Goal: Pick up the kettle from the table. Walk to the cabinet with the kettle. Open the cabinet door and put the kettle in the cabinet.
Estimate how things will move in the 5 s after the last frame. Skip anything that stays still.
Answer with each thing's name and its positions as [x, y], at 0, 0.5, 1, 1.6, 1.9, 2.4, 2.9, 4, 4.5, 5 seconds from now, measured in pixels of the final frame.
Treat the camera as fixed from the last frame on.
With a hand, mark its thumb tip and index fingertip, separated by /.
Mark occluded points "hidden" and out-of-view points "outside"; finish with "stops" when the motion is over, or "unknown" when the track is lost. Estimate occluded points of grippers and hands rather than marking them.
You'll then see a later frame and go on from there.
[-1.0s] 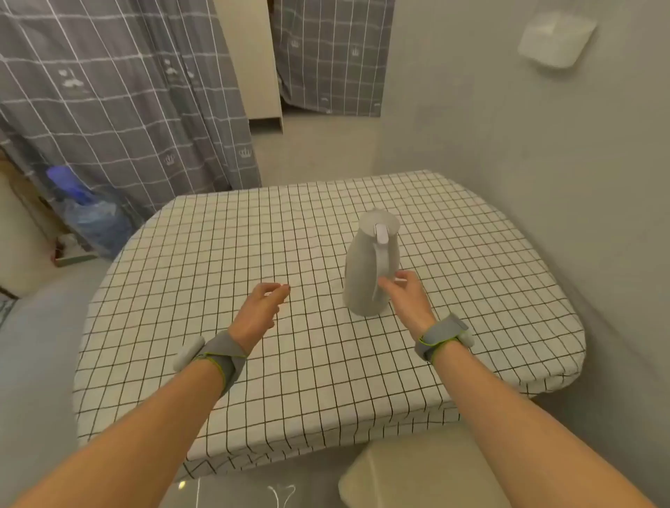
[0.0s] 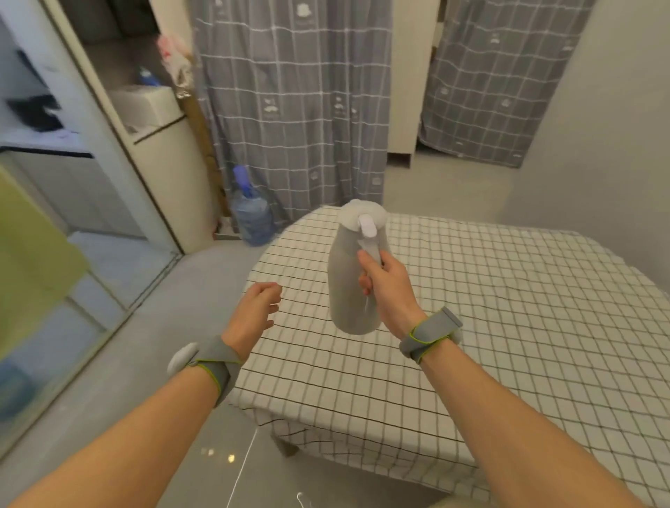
white thermos kettle: [354, 272] outside hidden hidden hidden hidden hidden hidden hidden hidden
left hand: [280, 285]/[281, 285] outside unknown
right hand: [361, 252]/[367, 267] outside unknown

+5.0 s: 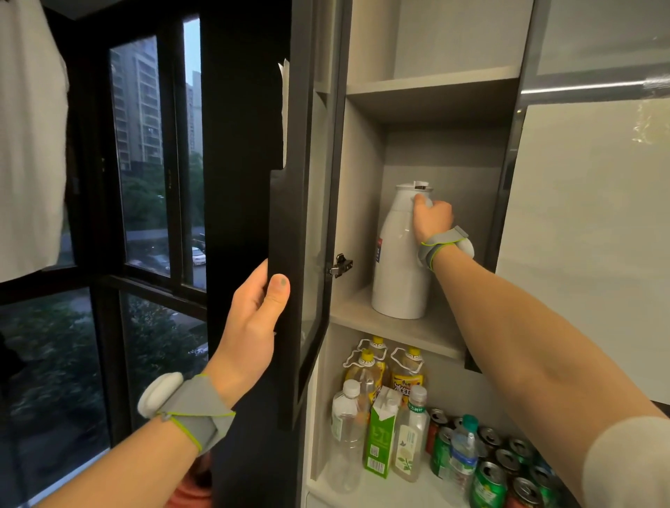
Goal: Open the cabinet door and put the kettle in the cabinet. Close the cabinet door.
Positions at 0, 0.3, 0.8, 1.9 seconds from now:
white thermos kettle: [402, 255] [405, 253] [432, 264] hidden
glass cabinet door covered with white paper: [309, 197] [313, 194] [378, 200] [397, 197]
left hand: [284, 275]/[302, 256] [292, 274]/[306, 254] [415, 286]/[415, 297] [495, 271]/[480, 276]
right hand: [420, 198]/[421, 216] [419, 196]/[429, 215] [444, 247]/[446, 235] [578, 314]/[580, 282]

